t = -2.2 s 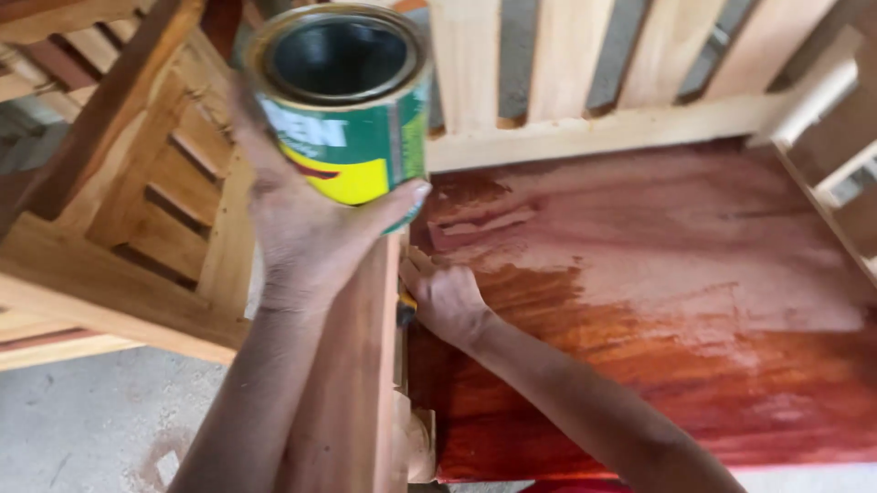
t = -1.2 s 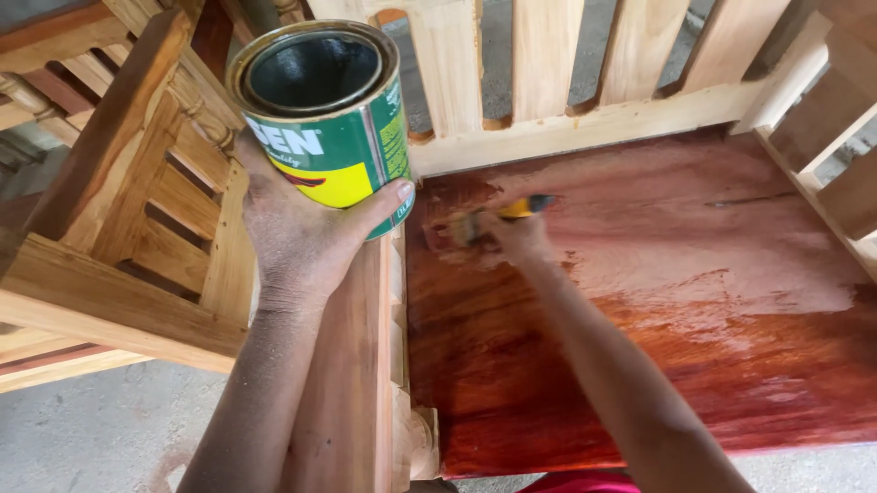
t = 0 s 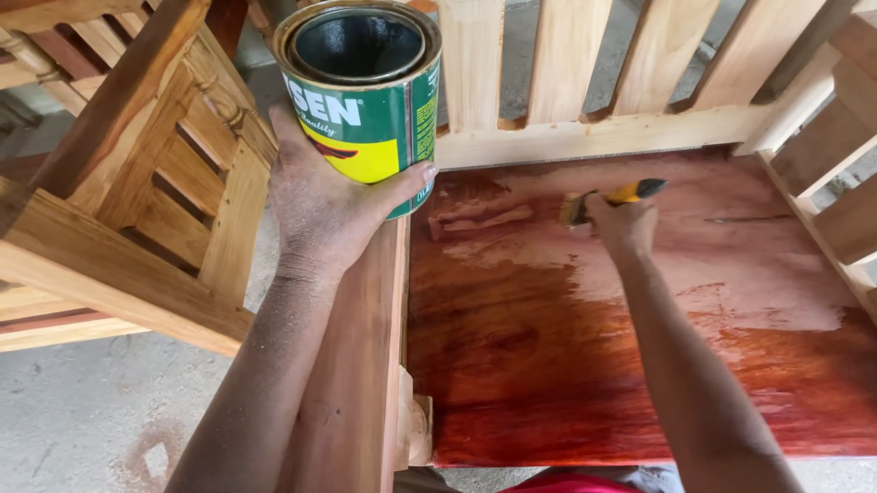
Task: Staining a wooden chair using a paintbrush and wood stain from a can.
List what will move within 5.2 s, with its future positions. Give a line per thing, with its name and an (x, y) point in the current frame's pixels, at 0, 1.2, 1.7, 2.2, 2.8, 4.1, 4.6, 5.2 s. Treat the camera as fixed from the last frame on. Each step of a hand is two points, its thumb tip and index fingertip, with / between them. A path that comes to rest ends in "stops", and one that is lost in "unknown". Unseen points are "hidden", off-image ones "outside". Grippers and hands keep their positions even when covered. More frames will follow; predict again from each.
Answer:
yellow-handled paintbrush: (612, 199) hidden (476, 163) (461, 182) (488, 194) (542, 181) (458, 191) (465, 167)
left hand: (426, 172)/(322, 112) (432, 166)/(312, 91) (437, 166)/(319, 91) (432, 167)/(322, 99) (431, 165)/(329, 104) (428, 171)/(319, 107) (427, 171)/(316, 100) (431, 173)/(323, 109)
right hand: (589, 202)/(594, 200) (439, 167)/(444, 160) (461, 165)/(458, 165) (448, 184)/(455, 176) (476, 192)/(482, 191) (520, 182)/(533, 186) (441, 196)/(449, 196) (455, 176)/(467, 176)

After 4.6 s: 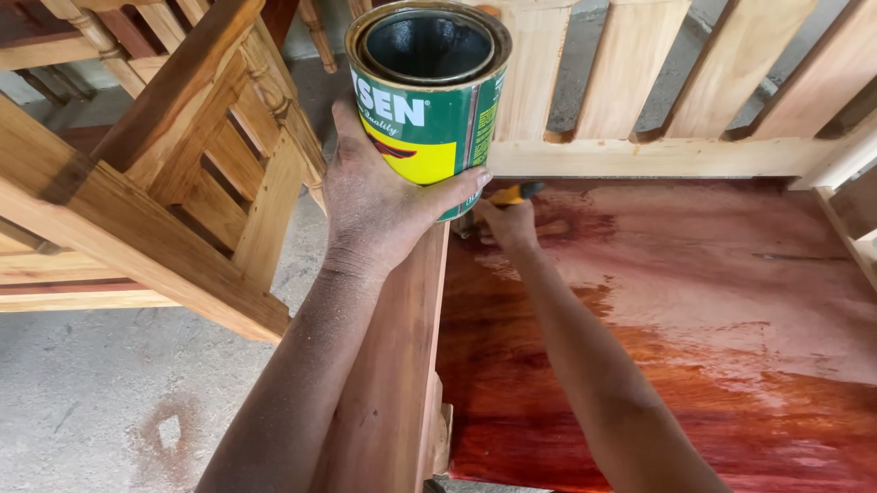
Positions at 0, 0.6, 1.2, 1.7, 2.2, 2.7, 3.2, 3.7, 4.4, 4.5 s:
yellow-handled paintbrush: (496, 200) (505, 177) (511, 186) (649, 177) (602, 179) (497, 188) (642, 177) (585, 192) (534, 202) (566, 200)
right hand: (478, 203)/(486, 205) (494, 185)/(506, 186) (496, 185)/(506, 183) (643, 170)/(643, 183) (595, 196)/(599, 174) (502, 201)/(506, 190) (622, 187)/(649, 180) (568, 192)/(576, 195) (526, 205)/(532, 206) (552, 205)/(561, 206)

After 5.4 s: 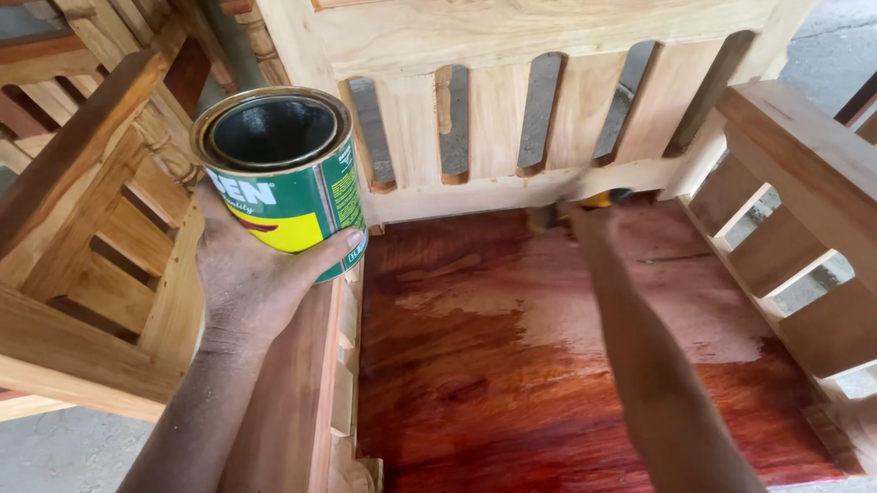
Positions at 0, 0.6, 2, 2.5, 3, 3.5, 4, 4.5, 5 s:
green and yellow stain can: (288, 182) (280, 179) (428, 204) (454, 215) (460, 239) (458, 238) (459, 230) (446, 213) (415, 201)
yellow-handled paintbrush: (581, 205) (432, 247) (605, 329) (706, 223) (523, 216) (535, 256) (607, 167) (683, 218) (687, 262)
left hand: (356, 235)/(244, 171) (351, 231)/(240, 166) (462, 271)/(380, 173) (459, 299)/(396, 171) (458, 317)/(425, 189) (449, 310)/(420, 192) (446, 301)/(414, 183) (447, 301)/(402, 178) (439, 280)/(369, 173)
right hand: (561, 203)/(575, 205) (438, 250)/(449, 249) (596, 323)/(621, 335) (650, 191)/(644, 188) (489, 242)/(501, 189) (511, 291)/(489, 256) (563, 187)/(567, 180) (675, 208)/(675, 205) (682, 272)/(680, 261)

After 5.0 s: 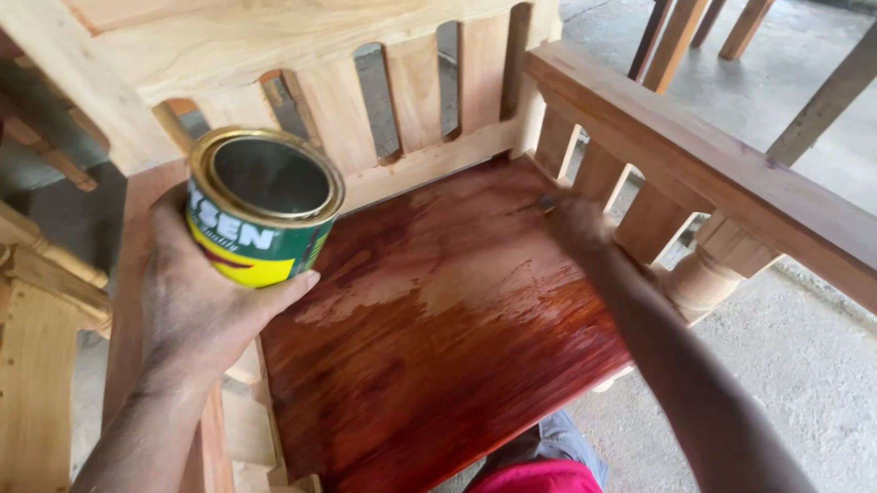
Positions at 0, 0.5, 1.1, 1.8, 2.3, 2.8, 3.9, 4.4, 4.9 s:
green and yellow stain can: (260, 210) (243, 216) (251, 223) (243, 215) (256, 214) (270, 216) (268, 217) (248, 222) (245, 218)
yellow-handled paintbrush: (551, 205) (513, 225) (544, 212) (472, 239) (582, 189) (641, 247) (578, 229) (591, 221) (475, 263)
left hand: (311, 279)/(201, 192) (301, 279)/(188, 199) (306, 286)/(197, 204) (301, 279)/(194, 203) (313, 287)/(203, 206) (319, 286)/(211, 207) (314, 289)/(207, 206) (310, 287)/(200, 213) (307, 288)/(191, 213)
right hand: (549, 215)/(546, 206) (495, 235)/(504, 227) (541, 211)/(548, 210) (462, 244)/(470, 235) (565, 195)/(582, 193) (622, 248)/(640, 248) (569, 223)/(582, 232) (574, 226)/(584, 220) (475, 262)/(490, 255)

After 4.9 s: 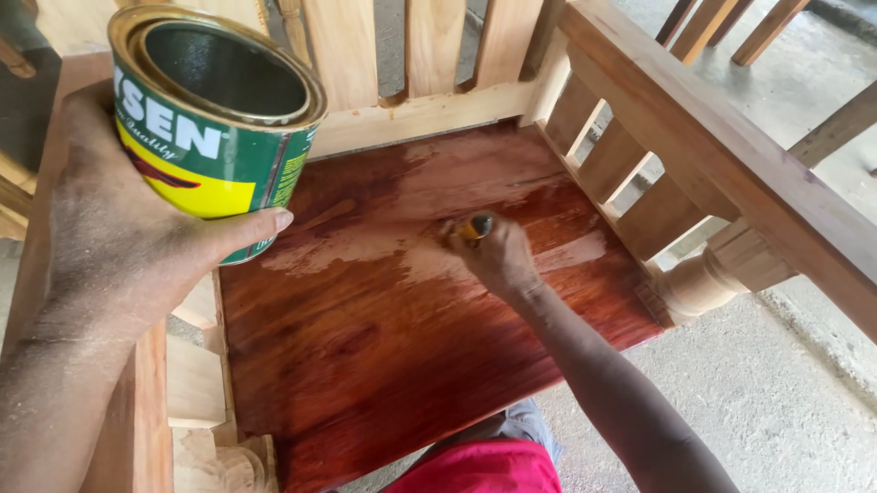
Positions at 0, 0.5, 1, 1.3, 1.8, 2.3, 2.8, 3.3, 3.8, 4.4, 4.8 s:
green and yellow stain can: (215, 126) (223, 133) (234, 142) (244, 141) (236, 135) (231, 130) (229, 136) (231, 133) (248, 137) (229, 140) (229, 130)
yellow-handled paintbrush: (467, 230) (601, 183) (625, 219) (620, 246) (621, 233) (495, 279) (622, 196) (598, 211) (602, 252) (600, 239) (435, 277)
left hand: (283, 224)/(145, 106) (286, 228)/(150, 112) (291, 228)/(161, 115) (297, 227)/(167, 109) (291, 225)/(168, 108) (293, 222)/(172, 103) (286, 230)/(159, 115) (289, 226)/(163, 110) (297, 225)/(170, 105) (289, 228)/(157, 113) (293, 222)/(165, 106)
right hand: (468, 228)/(484, 223) (584, 190)/(603, 190) (606, 223)/(622, 218) (598, 242)/(620, 248) (606, 235)/(615, 238) (493, 275)/(498, 276) (599, 203)/(615, 204) (575, 224)/(582, 224) (590, 247)/(608, 248) (581, 241)/(585, 238) (431, 274)/(444, 278)

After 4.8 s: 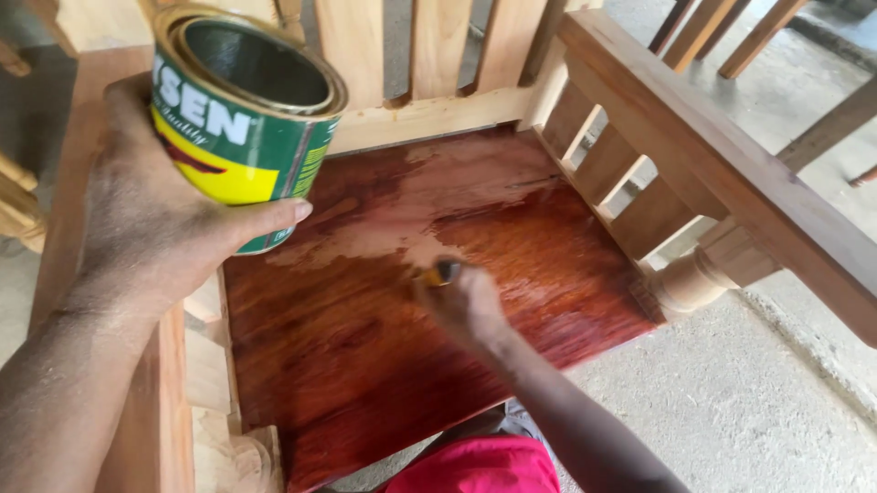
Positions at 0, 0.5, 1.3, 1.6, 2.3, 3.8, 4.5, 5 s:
green and yellow stain can: (245, 123) (258, 125) (235, 130) (258, 129) (219, 155) (269, 145) (270, 93) (222, 111)
yellow-handled paintbrush: (433, 275) (608, 219) (584, 223) (586, 164) (531, 132) (449, 139) (431, 147) (453, 139)
left hand: (303, 214)/(185, 99) (306, 216)/(188, 100) (291, 217)/(186, 107) (308, 219)/(202, 112) (155, 393)/(76, 347) (208, 361)/(116, 306) (316, 202)/(194, 76) (291, 209)/(176, 96)
right hand: (430, 272)/(442, 276) (594, 217)/(599, 220) (564, 228)/(569, 222) (565, 168)/(584, 173) (522, 141)/(537, 134) (439, 150)/(438, 141) (426, 155)/(422, 142) (445, 149)/(449, 136)

